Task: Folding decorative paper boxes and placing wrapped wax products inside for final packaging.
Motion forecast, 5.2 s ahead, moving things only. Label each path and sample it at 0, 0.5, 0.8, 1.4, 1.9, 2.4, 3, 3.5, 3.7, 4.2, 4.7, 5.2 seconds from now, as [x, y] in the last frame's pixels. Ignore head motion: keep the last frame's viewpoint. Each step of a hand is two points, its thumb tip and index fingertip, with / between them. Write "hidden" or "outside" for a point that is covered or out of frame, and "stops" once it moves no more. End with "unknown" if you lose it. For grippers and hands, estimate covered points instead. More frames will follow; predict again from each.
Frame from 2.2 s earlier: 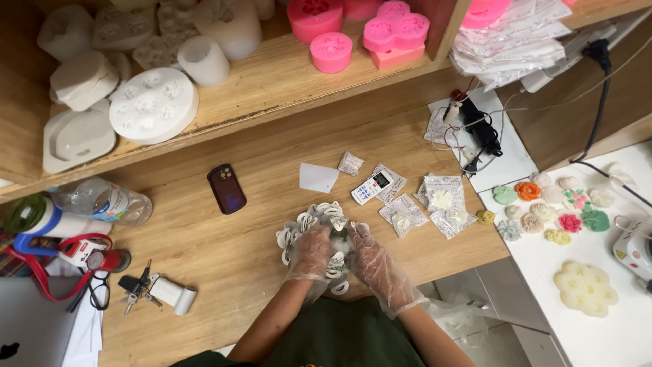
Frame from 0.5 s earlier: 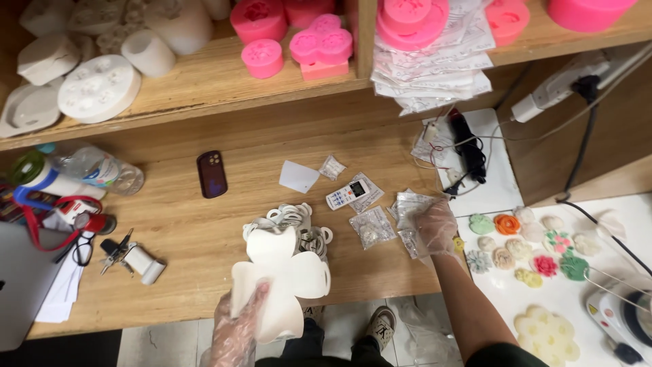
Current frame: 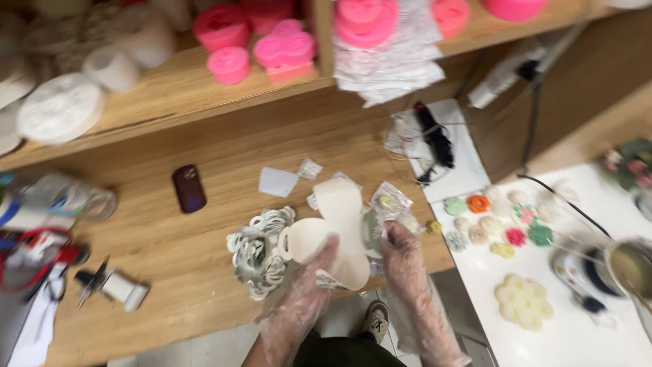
green and white leaf-print paper box: [336, 238] [354, 219] [334, 214] [327, 192] [349, 292] [337, 291] [343, 362] [286, 292] [295, 285] [288, 282] [308, 232] [323, 228]
wrapped pale wax flower packet: [388, 203] [392, 265] [384, 249] [377, 229] hidden hidden hidden [366, 264] [367, 268] [352, 261] [371, 266] [391, 294]
right hand: [376, 233]/[369, 230] [417, 248]/[418, 243] [394, 247]/[388, 243] [368, 246]/[366, 246] [382, 262]/[385, 242] [411, 249]/[405, 235] [390, 304]/[389, 270] [386, 238]/[376, 238] [388, 239]/[381, 239] [368, 241]/[350, 241] [356, 261]/[352, 236] [360, 273]/[353, 264]

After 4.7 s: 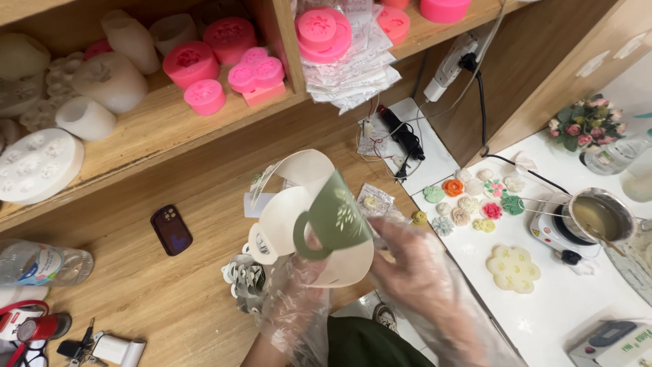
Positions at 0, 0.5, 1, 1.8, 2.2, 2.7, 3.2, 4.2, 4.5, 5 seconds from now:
green and white leaf-print paper box: [316, 222] [328, 219] [360, 267] [345, 245] [372, 242] [403, 257] [385, 258] [404, 269] [402, 279] [404, 306]
wrapped pale wax flower packet: [379, 240] [400, 265] [417, 286] hidden hidden [415, 272] [389, 269] hidden hidden hidden
left hand: [312, 253]/[366, 239] [323, 234]/[363, 219] [351, 246]/[371, 221] [344, 232]/[358, 218] [351, 231]/[362, 220] [383, 253]/[381, 237] [376, 272]/[368, 259] [402, 293]/[378, 253] [425, 321]/[404, 263] [380, 322]/[385, 302]
right hand: [365, 238]/[356, 218] [368, 252]/[360, 247] [410, 281]/[399, 275] [387, 258]/[377, 216] [381, 258]/[381, 236] [426, 263]/[421, 253] [402, 285]/[385, 237] [431, 251]/[395, 244] [409, 260]/[392, 241] [435, 281]/[407, 245]

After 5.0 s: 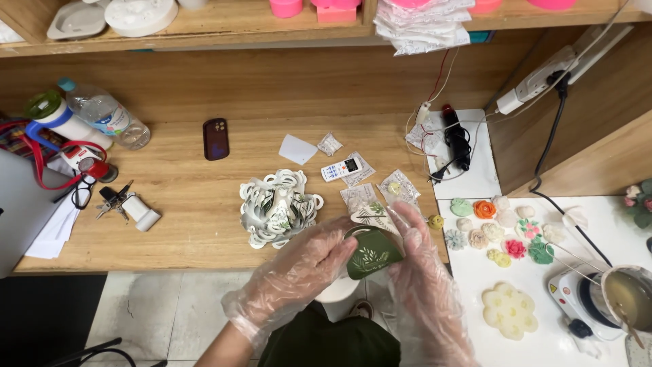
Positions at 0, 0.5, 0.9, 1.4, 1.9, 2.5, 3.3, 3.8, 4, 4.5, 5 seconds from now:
green and white leaf-print paper box: [371, 248] [373, 246] [383, 244] [397, 234] [396, 220] [397, 212] [395, 215] [359, 211] [362, 209] [377, 212] [372, 215]
left hand: [343, 249]/[353, 231] [364, 233]/[363, 212] [381, 236]/[379, 225] [377, 223]/[380, 211] [383, 206]/[378, 207] [382, 201]/[372, 205] [327, 199]/[330, 185] [325, 192]/[334, 168] [341, 194]/[341, 165] [372, 207]/[366, 175] [359, 200]/[362, 188]
right hand: [408, 236]/[401, 206] [403, 240]/[387, 207] [417, 229]/[400, 213] [410, 235]/[412, 216] [401, 223]/[403, 219] [395, 223]/[399, 217] [437, 210]/[430, 200] [380, 216]/[371, 212] [378, 221]/[372, 211] [413, 218]/[413, 182] [386, 228]/[382, 219]

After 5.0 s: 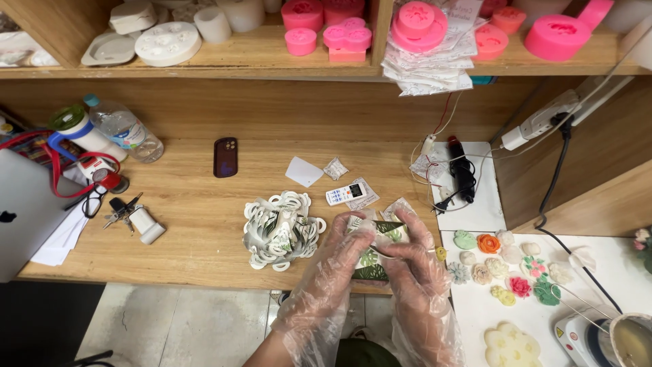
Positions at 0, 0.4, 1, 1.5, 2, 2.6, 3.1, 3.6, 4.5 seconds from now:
green and white leaf-print paper box: [375, 248] [370, 244] [374, 230] [372, 245] [380, 264] [377, 288] [345, 294] [245, 268] [185, 208]
left hand: [363, 234]/[367, 220] [364, 236]/[357, 220] [353, 215]/[357, 200] [358, 234]/[358, 216] [389, 261]/[379, 248] [384, 280]/[372, 275] [329, 287]/[330, 280] [236, 267]/[237, 264] [260, 213]/[262, 192]
right hand: [389, 262]/[385, 253] [395, 252]/[395, 246] [403, 239]/[408, 227] [405, 247]/[407, 235] [398, 270]/[395, 237] [376, 291]/[377, 264] [344, 299]/[343, 267] [383, 300]/[391, 275] [271, 303]/[283, 282]

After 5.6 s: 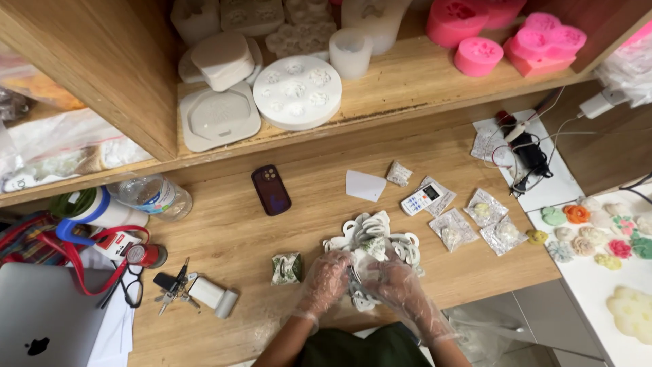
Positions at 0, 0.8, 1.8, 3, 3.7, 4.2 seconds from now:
green and white leaf-print paper box: [369, 253] [361, 261] [411, 270] [441, 294] [426, 222] [426, 222]
wrapped pale wax flower packet: [503, 234] [503, 234] [503, 234] hidden [529, 246] [491, 256]
left hand: [345, 272]/[350, 257] [338, 274]/[350, 259] [359, 264]/[361, 257] [446, 324]/[451, 331] [480, 289]/[483, 301] [477, 296]/[451, 285]
right hand: [367, 283]/[371, 267] [366, 275]/[368, 282] [455, 296]/[449, 286] [509, 228]/[498, 209] [548, 218]/[523, 221] [507, 242]/[500, 245]

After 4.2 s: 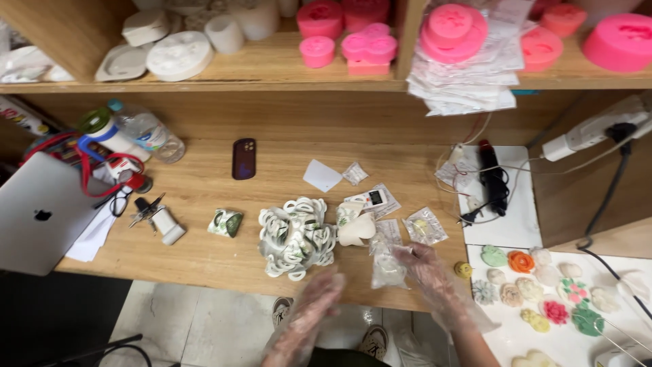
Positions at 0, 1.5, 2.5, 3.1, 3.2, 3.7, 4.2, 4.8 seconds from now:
green and white leaf-print paper box: [354, 224] [354, 224] [354, 224] [361, 221] [361, 229] [368, 257] [350, 259] [353, 236]
wrapped pale wax flower packet: [388, 266] [364, 281] [368, 289] [456, 299] [453, 305] [365, 259] [352, 265] [350, 242]
left hand: [339, 287]/[334, 276] [364, 294]/[363, 265] [353, 273]/[368, 279] [344, 216]/[342, 191] [343, 213]/[345, 194] [316, 250]/[312, 225] [320, 258]/[337, 246] [336, 249]/[336, 236]
right hand: [398, 254]/[395, 256] [371, 249]/[355, 242] [383, 297]/[378, 291] [466, 313]/[462, 305] [463, 317]/[458, 309] [371, 266]/[374, 247] [365, 266]/[364, 245] [391, 291]/[391, 265]

